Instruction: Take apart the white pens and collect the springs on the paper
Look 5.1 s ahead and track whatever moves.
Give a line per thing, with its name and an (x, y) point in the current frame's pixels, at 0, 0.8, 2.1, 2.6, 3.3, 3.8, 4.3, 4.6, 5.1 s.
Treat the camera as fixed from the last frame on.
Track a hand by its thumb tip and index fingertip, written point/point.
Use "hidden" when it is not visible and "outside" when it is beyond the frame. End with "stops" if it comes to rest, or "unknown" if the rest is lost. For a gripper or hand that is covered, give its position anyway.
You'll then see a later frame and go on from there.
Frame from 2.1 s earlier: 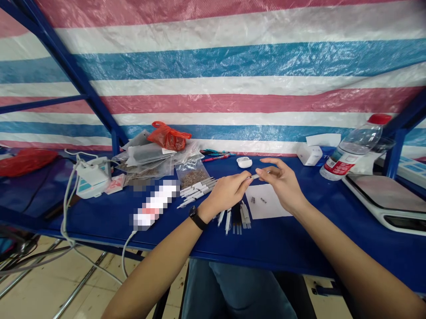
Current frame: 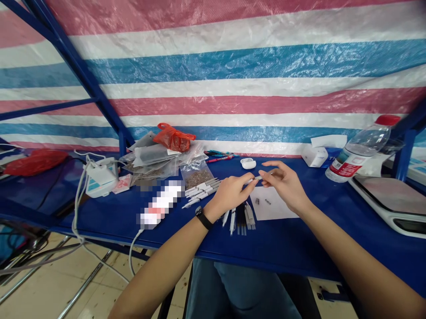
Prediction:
white pen barrel: (252, 181) (245, 177) stops
translucent pen grip section: (264, 176) (284, 164) (269, 196) (255, 200) (268, 215) (267, 215) (265, 216) (257, 216) (257, 210)
right hand: (254, 174)/(261, 166) (282, 157)/(286, 159) (263, 196)/(264, 201) (249, 209)/(254, 203) (256, 205)/(265, 203) (269, 216)/(270, 216) (267, 228)/(262, 218) (265, 232)/(259, 222) (265, 211)/(261, 202)

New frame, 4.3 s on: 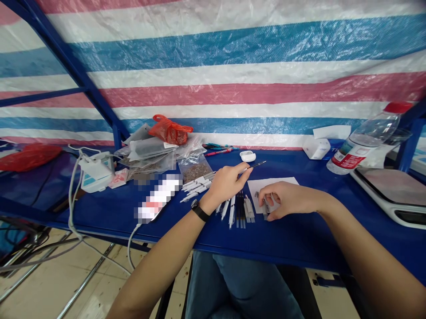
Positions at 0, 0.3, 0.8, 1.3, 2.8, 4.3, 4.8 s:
white pen barrel: (242, 172) (242, 171) (242, 171) (243, 172) (245, 173) (208, 198) (217, 197)
translucent pen grip section: (265, 209) (257, 209) (257, 204) stops
white sheet of paper: (278, 195) (278, 195) (278, 197) (287, 194) stops
left hand: (251, 170)/(250, 175) (251, 170)/(250, 175) (250, 170)/(250, 175) (250, 171)/(250, 175) (254, 173)/(252, 179) (208, 188)/(208, 192) (206, 190)/(207, 186)
right hand: (267, 221)/(262, 211) (265, 225)/(259, 215) (265, 204)/(262, 195) (283, 206)/(270, 190) (256, 166)/(258, 174) (265, 169)/(266, 175) (265, 168)/(265, 174)

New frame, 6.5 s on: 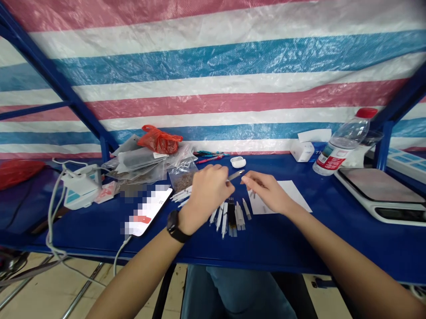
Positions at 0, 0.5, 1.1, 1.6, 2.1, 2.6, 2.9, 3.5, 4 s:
white pen barrel: (228, 179) (252, 180) (248, 173) (248, 174) (245, 177) (244, 177) (244, 177) (241, 179) (239, 178)
translucent pen grip section: (237, 174) (264, 170) (258, 166) (260, 167) (257, 170) (257, 169) (257, 168) (259, 166) (255, 174)
left hand: (222, 183)/(222, 183) (256, 181)/(250, 192) (245, 177)/(246, 179) (247, 178)/(249, 177) (248, 178)/(247, 179) (247, 177)/(247, 180) (248, 177)/(247, 180) (248, 175)/(239, 187) (247, 173)/(232, 187)
right hand: (240, 177)/(248, 189) (256, 161)/(266, 183) (251, 168)/(253, 167) (253, 168)/(260, 155) (251, 168)/(254, 161) (252, 171)/(254, 165) (251, 173)/(254, 162) (262, 163)/(266, 156) (255, 166)/(258, 169)

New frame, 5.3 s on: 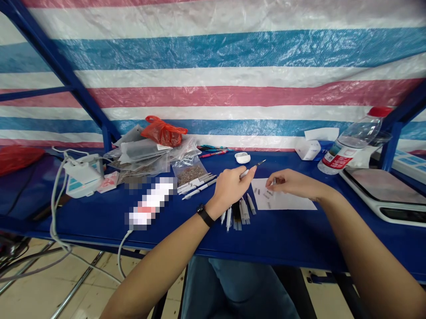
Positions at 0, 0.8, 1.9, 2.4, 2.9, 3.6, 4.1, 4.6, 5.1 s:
white pen barrel: (244, 174) (234, 167) (230, 169) (229, 167) (230, 170) (233, 170) (219, 167) (210, 201) (208, 201)
translucent pen grip section: (272, 183) (290, 159) (254, 179) (249, 189) (257, 203) (254, 206) stops
left hand: (254, 168)/(238, 182) (243, 163)/(233, 177) (237, 166)/(230, 176) (235, 167)/(230, 171) (235, 169)/(230, 173) (239, 168)/(235, 176) (224, 166)/(220, 175) (215, 187)/(213, 188) (216, 177)/(212, 180)
right hand: (267, 189)/(267, 191) (285, 149)/(292, 154) (246, 176)/(249, 177) (243, 189)/(252, 179) (252, 201)/(258, 188) (250, 176)/(257, 182) stops

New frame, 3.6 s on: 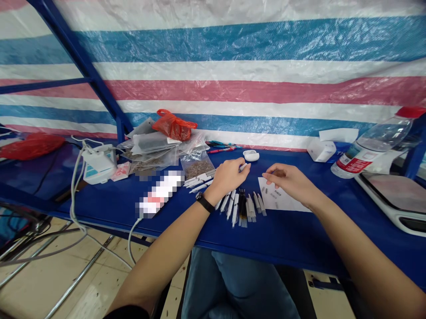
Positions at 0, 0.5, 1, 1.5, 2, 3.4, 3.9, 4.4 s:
white pen barrel: (243, 167) (229, 163) (219, 196) (216, 196) (216, 196) (216, 201) (220, 200) (220, 202)
left hand: (247, 165)/(243, 173) (232, 162)/(228, 171) (222, 183)/(221, 184) (223, 173)/(220, 176) (214, 177)/(213, 175) (217, 189)/(217, 184) (222, 185)/(221, 181) (217, 179)/(215, 178)
right hand: (259, 174)/(265, 180) (260, 175)/(264, 181) (261, 174)/(265, 182) (260, 174)/(265, 181) (257, 191)/(264, 196) (252, 191)/(257, 195) stops

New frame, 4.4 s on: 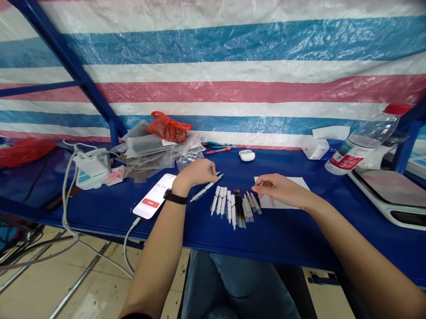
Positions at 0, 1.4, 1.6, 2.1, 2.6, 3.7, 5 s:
white pen barrel: (210, 176) (239, 169) (247, 168) (255, 175) (253, 172) (251, 172) (250, 172)
translucent pen grip section: hidden (252, 172) (261, 166) (268, 172) (266, 168) (267, 161) (271, 163)
left hand: (213, 180)/(211, 179) (243, 169)/(240, 169) (253, 170)/(243, 171) (264, 177)/(255, 183) (263, 173)/(251, 179) (260, 170)/(258, 178) (262, 171)/(259, 176)
right hand: (248, 190)/(254, 194) (252, 162)/(257, 182) (266, 154)/(266, 176) (270, 156)/(281, 178) (269, 155)/(275, 180) (265, 162)/(262, 162) (264, 165)/(266, 149)

